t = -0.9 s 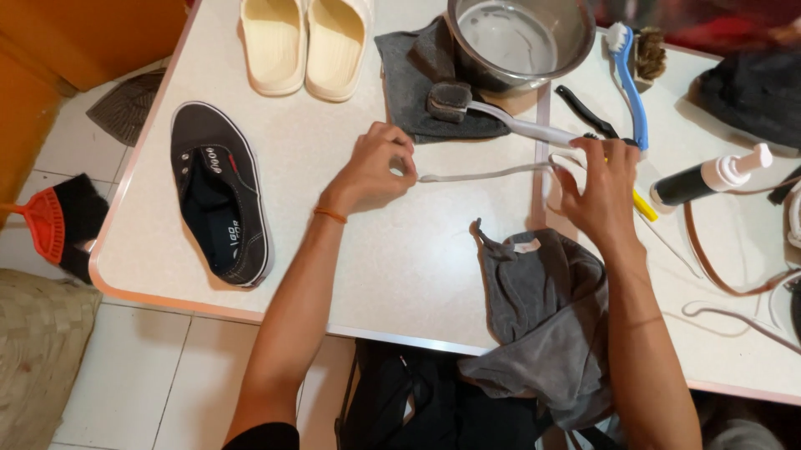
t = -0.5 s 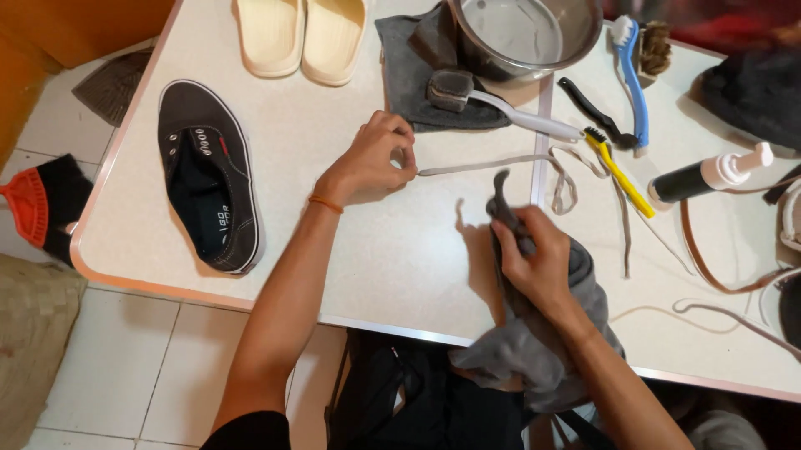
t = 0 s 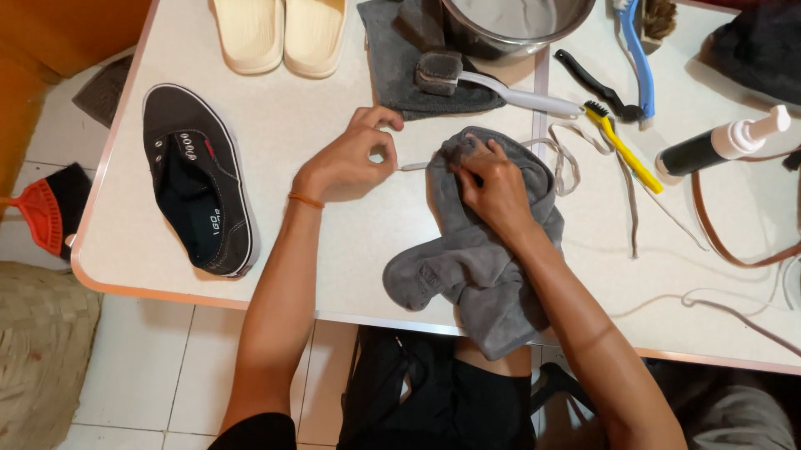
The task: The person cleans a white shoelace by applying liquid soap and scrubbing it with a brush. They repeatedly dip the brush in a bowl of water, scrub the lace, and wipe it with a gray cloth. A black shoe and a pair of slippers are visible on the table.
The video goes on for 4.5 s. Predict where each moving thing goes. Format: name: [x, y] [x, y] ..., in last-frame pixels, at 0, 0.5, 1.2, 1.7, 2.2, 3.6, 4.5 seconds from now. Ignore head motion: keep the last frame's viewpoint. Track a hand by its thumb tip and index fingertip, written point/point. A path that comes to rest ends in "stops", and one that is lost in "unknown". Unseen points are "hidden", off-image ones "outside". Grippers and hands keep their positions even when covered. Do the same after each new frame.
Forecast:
gray cloth: [482, 250] [481, 245] [492, 251] [544, 253] [513, 257] stops
off-white shoelace: [541, 140] [548, 144] [475, 153] [514, 168] [489, 154] [487, 139] [513, 148]
left hand: [393, 166]/[389, 174] [394, 163]/[388, 168] [363, 136]/[368, 123] [396, 128]/[403, 136] [415, 138]/[419, 134] [410, 137]/[417, 133] [463, 170]/[462, 133]
right hand: [458, 171]/[459, 164] [446, 174]/[430, 158] [570, 164]/[556, 163] [729, 260]/[704, 260] [568, 184]/[554, 163] [511, 142]/[515, 128] [720, 127]/outside

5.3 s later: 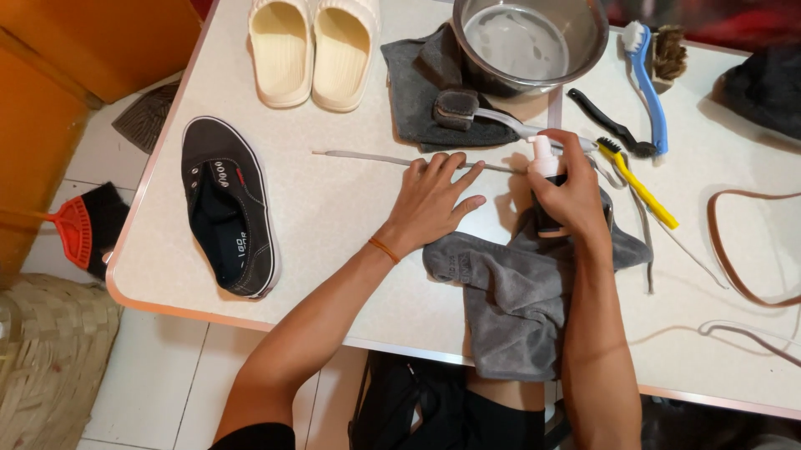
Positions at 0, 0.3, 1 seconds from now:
right hand: [536, 171]/[544, 134] [551, 163]/[570, 124] [536, 156]/[553, 128]

